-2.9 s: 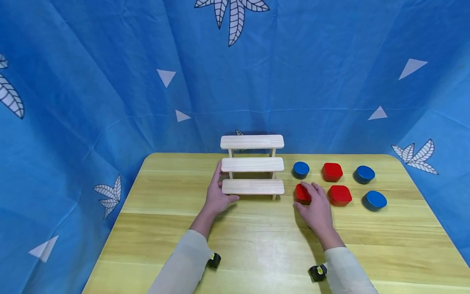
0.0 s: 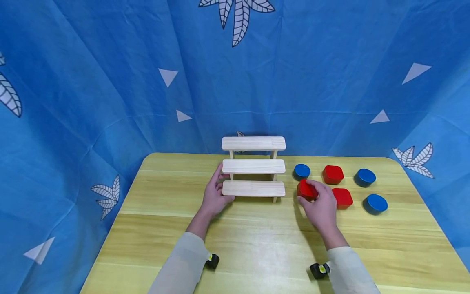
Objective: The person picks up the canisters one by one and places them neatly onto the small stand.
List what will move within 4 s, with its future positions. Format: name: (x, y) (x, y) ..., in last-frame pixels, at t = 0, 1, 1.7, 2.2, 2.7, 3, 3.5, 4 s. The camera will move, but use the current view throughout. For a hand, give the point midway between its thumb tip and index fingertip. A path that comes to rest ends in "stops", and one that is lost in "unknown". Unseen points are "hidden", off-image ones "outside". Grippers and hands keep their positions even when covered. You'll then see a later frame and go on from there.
red square canister: (308, 190) (305, 184) (303, 180) (302, 178) (300, 175) (297, 173) (295, 171) (292, 167)
right hand: (303, 189) (301, 182) (299, 178) (298, 176) (296, 174) (294, 172) (291, 170) (288, 166)

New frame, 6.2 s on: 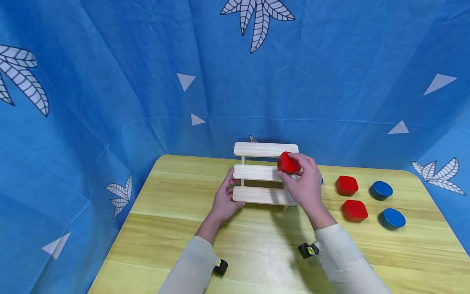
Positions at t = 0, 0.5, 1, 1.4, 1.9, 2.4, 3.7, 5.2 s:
red square canister: (289, 163) (285, 162) (281, 161) (278, 159) (275, 157) (272, 155) (265, 152) (257, 147)
right hand: (284, 164) (280, 162) (277, 161) (273, 159) (270, 158) (267, 156) (262, 151) (253, 147)

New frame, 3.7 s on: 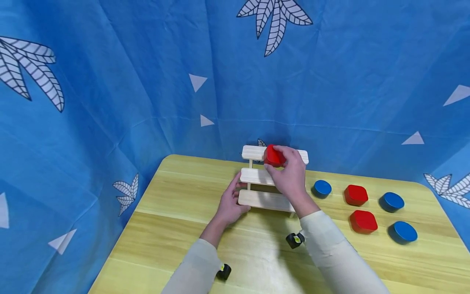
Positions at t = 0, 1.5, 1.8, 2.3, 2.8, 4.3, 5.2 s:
red square canister: (275, 156) (266, 151) (264, 151) (262, 149) stops
right hand: (271, 156) (262, 151) (260, 150) (258, 149) (257, 149) (265, 150) (271, 154)

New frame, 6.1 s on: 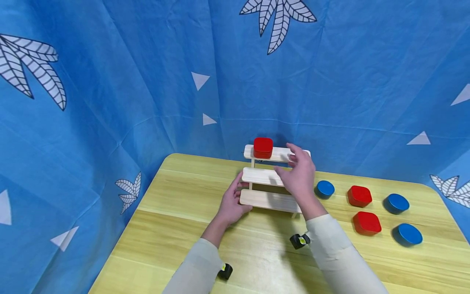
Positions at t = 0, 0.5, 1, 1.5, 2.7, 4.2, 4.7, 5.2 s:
right hand: (281, 155) (286, 156) (291, 158) (296, 158) (306, 162) (313, 170) (317, 171) (321, 175)

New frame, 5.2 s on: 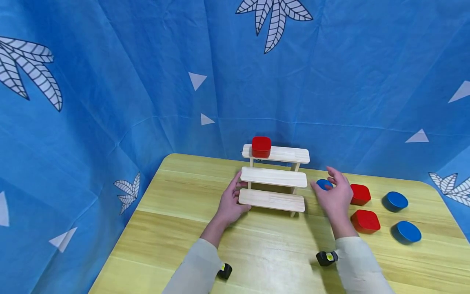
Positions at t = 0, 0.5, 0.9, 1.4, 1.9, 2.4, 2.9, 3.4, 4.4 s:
right hand: (320, 174) (322, 176) (322, 178) (324, 179) (321, 182) (321, 184) (320, 186) (321, 185) (322, 177)

